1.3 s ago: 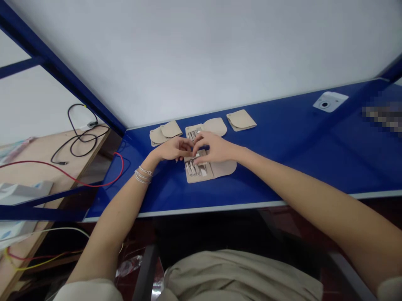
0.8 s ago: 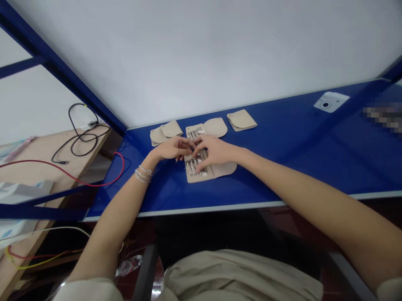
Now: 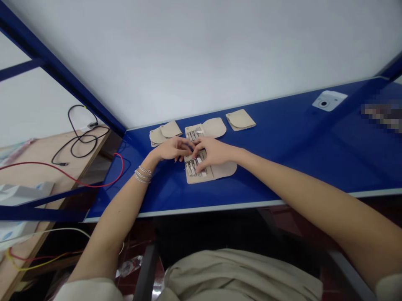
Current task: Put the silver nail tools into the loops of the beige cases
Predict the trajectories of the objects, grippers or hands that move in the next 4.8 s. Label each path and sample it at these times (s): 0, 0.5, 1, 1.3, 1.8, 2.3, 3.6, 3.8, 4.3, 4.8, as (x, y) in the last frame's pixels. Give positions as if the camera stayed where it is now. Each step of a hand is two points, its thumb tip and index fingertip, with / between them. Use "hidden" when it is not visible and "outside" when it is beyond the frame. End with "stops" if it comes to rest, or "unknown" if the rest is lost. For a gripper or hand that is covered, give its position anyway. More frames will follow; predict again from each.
silver nail clipper: (197, 166) (197, 165) (194, 162) (195, 161) (195, 158) (198, 145) (194, 163) (194, 163) (194, 163) (194, 159)
right hand: (196, 173)/(194, 161) (193, 168)/(193, 160) (194, 168)/(189, 155) (193, 164)/(189, 155) (193, 161)/(190, 154) (197, 145)/(197, 138) (192, 173)/(189, 162) (193, 174)/(190, 162) (192, 169)/(194, 159) (192, 162)/(194, 155)

